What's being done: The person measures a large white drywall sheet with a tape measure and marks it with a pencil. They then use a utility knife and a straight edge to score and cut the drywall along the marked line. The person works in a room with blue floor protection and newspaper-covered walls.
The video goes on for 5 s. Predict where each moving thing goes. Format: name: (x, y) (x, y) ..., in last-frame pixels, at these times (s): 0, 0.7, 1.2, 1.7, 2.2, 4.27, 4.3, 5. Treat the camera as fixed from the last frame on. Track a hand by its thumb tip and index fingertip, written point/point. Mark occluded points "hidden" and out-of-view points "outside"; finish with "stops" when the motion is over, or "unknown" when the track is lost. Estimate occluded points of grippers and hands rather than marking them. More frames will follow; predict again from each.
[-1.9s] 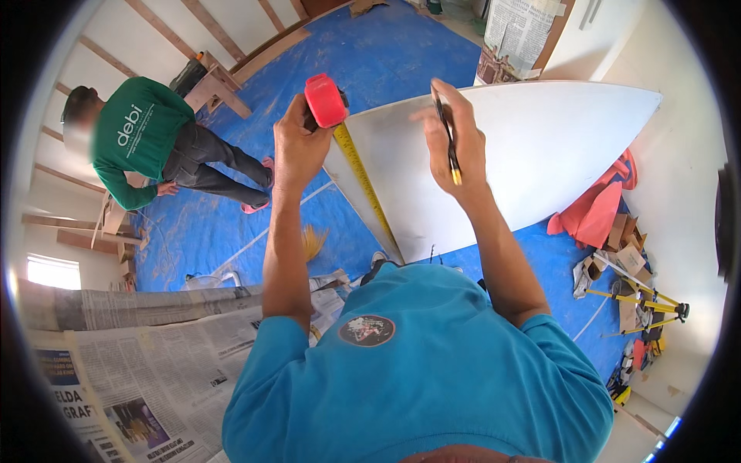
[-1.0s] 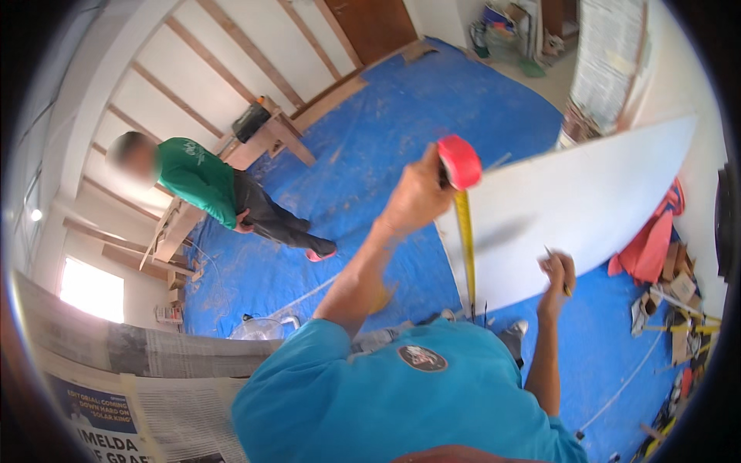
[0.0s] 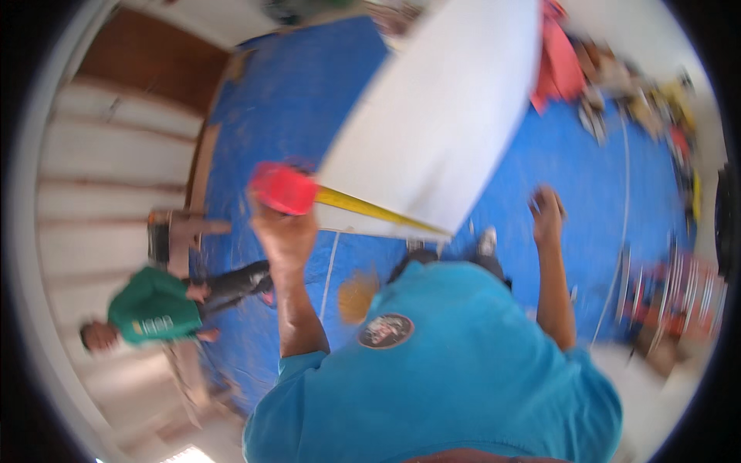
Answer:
red tape measure with yellow blade: (285, 189) (246, 186) (240, 176) (238, 169) (237, 164) (227, 144) (228, 143) (233, 143)
black pencil with yellow end: (560, 208) (479, 240) (439, 233) (439, 232) (469, 239) (431, 225) stops
left hand: (314, 185)/(286, 167) (294, 175)/(261, 165) (288, 167)/(255, 156) (286, 163)/(249, 150) (286, 161)/(248, 148) (275, 150)/(239, 122) (274, 150)/(239, 122) (275, 148)/(245, 127)
right hand: (545, 190)/(543, 188) (470, 229)/(465, 227) (429, 222)/(423, 220) (426, 223)/(422, 221) (467, 224)/(462, 221) (417, 223)/(413, 221) stops

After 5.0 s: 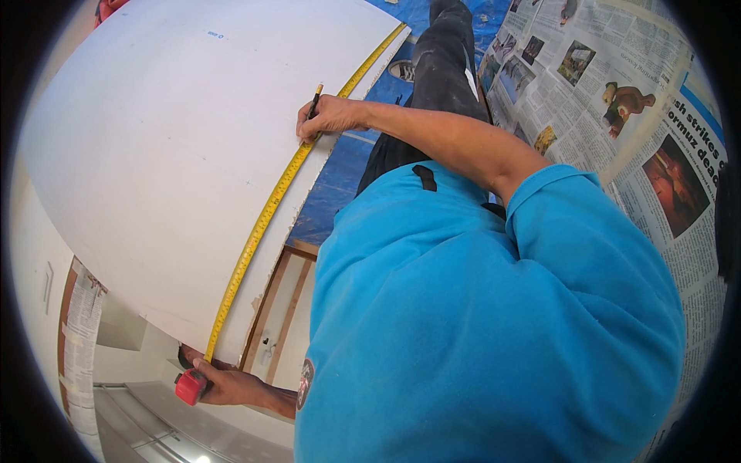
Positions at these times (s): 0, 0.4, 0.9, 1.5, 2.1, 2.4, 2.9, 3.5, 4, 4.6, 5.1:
red tape measure with yellow blade: (191, 387) (191, 387) (190, 388) (192, 387) (204, 382) (217, 370) (217, 348) (165, 298) (177, 328) (152, 329) (159, 336)
black pencil with yellow end: (313, 108) (311, 108) (311, 109) (312, 109) (331, 76) (367, 10) hidden hidden outside hidden hidden
left hand: (192, 361)/(189, 369) (194, 361)/(191, 372) (193, 361)/(187, 373) (194, 362)/(190, 372) (201, 358)/(202, 367) (212, 348)/(209, 360) (208, 333)/(212, 345) (171, 300)/(163, 299) (170, 307)/(168, 307) (147, 303)/(145, 307) (149, 302)/(154, 310)
right hand: (301, 136)/(305, 139) (302, 137)/(306, 139) (298, 135)/(302, 138) (302, 136)/(305, 139) (312, 91)/(315, 97) (372, 9)/(372, 12) outside outside outside unknown

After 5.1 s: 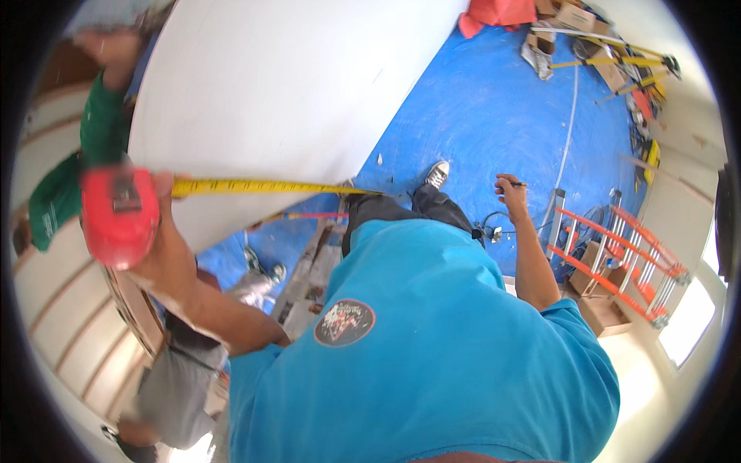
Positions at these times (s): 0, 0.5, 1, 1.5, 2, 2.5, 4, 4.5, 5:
red tape measure with yellow blade: (120, 215) (239, 56) (340, 16) (269, 116) (248, 132) (281, 111) (427, 4) outside hidden
left hand: (158, 175)/(141, 176) (284, 66)/(263, 24) (353, 25)/outside (301, 102)/(251, 93) (273, 109)/(230, 100) (311, 80)/(287, 80) (457, 11)/outside outside unknown
right hand: (500, 180)/(496, 176) (535, 201)/(533, 206) (505, 187)/(499, 186) (500, 119)/(498, 125) unknown

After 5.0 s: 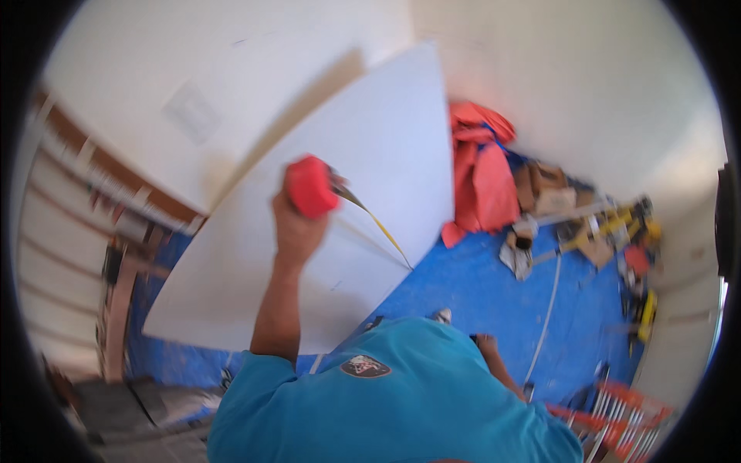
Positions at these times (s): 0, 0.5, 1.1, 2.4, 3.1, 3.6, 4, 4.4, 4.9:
red tape measure with yellow blade: (311, 186) (372, 63) (399, 60) (390, 62) (402, 67) (407, 62) (406, 49) (402, 36) (395, 31)
black pencil with yellow end: hidden (497, 341) (507, 239) (442, 75) (438, 73) (439, 75) (438, 73) (436, 74) (464, 99)
large white drywall sheet: (324, 231) (324, 231) (324, 231) (396, 145) (400, 146) (399, 147) (395, 142) (394, 142) (391, 147)
left hand: (336, 190)/(324, 171) (395, 72)/(380, 61) (409, 67)/(400, 59) (400, 69)/(394, 56) (408, 73)/(403, 55) (410, 68)/(405, 50) (408, 54)/(404, 43) (415, 43)/(404, 36) (410, 39)/(396, 33)
right hand: (473, 336)/(474, 339) (493, 334)/(490, 337) (498, 234)/(496, 238) (428, 70)/(426, 73) (425, 68)/(426, 73) (426, 71)/(428, 78) (426, 68)/(429, 77) (426, 69)/(425, 75) (465, 86)/(447, 92)

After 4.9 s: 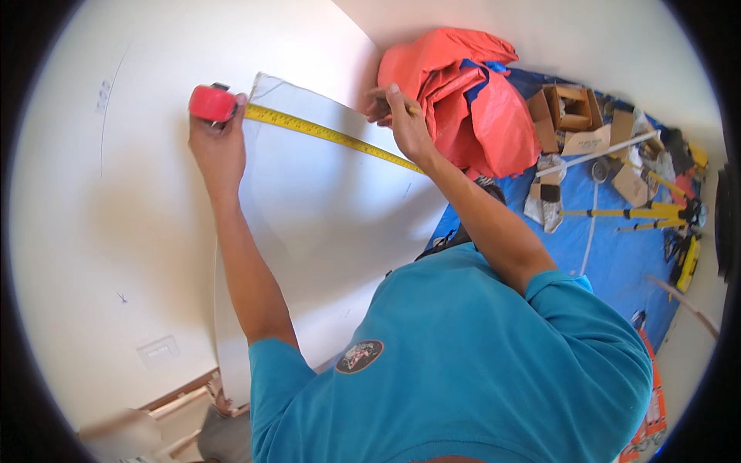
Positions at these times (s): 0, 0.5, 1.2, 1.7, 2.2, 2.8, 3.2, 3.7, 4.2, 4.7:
red tape measure with yellow blade: (213, 104) (194, 96) (191, 95) (186, 92) (186, 91) (181, 92) (180, 91) (180, 91) (180, 91) (186, 92)
black pencil with yellow end: (399, 105) (422, 157) (417, 153) (426, 163) (421, 160) (412, 155) (412, 155) (411, 154) (412, 154) (424, 157)
left hand: (242, 96)/(222, 96) (228, 90)/(207, 88) (223, 90)/(210, 98) (218, 90)/(205, 94) (219, 88)/(207, 93) (216, 88)/(204, 97) (216, 87)/(202, 93) (215, 86)/(203, 94) (214, 87)/(204, 94) (223, 88)/(207, 93)
right hand: (391, 86)/(370, 98) (411, 143)/(401, 142) (399, 143)/(396, 149) (413, 152)/(411, 155) (404, 153)/(404, 157) (395, 151)/(395, 153) (394, 150)/(394, 153) (394, 149)/(394, 151) (395, 149)/(394, 152) (408, 151)/(403, 153)

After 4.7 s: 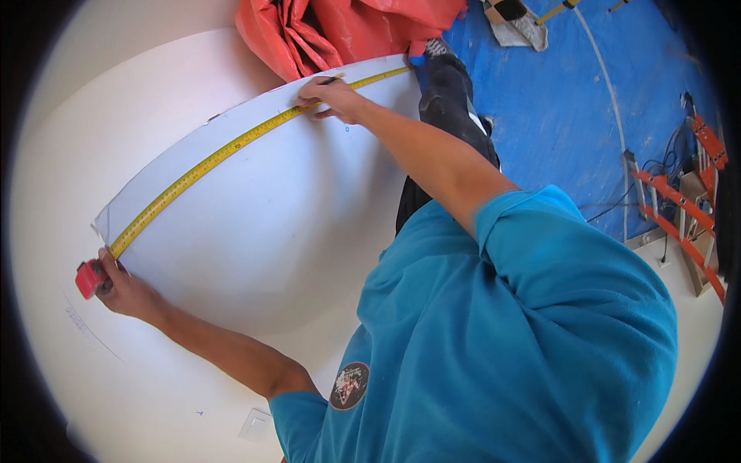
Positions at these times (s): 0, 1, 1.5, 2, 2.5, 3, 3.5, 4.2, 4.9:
red tape measure with yellow blade: (91, 278) (448, 161) (484, 103) (379, 185) (350, 199) (356, 202) (357, 203) (353, 203) (458, 120)
black pencil with yellow end: (324, 82) hidden hidden (327, 79) (307, 90) (304, 91) (304, 92) (303, 93) hidden
left hand: (100, 249)/(104, 255) (455, 150)/(436, 136) (477, 103)/(469, 83) (379, 170)/(374, 163) (350, 180)/(349, 176) (355, 183)/(356, 177) (355, 183)/(356, 178) (352, 182)/(354, 179) (456, 124)/(450, 106)
right hand: (301, 93)/(302, 97) (450, 193)/(416, 162) (488, 127)/(474, 98) (307, 84)/(304, 89) (286, 100)/(287, 102) (285, 101)/(286, 104) (283, 101)/(284, 102) (283, 104)/(285, 106) (440, 128)/(457, 109)

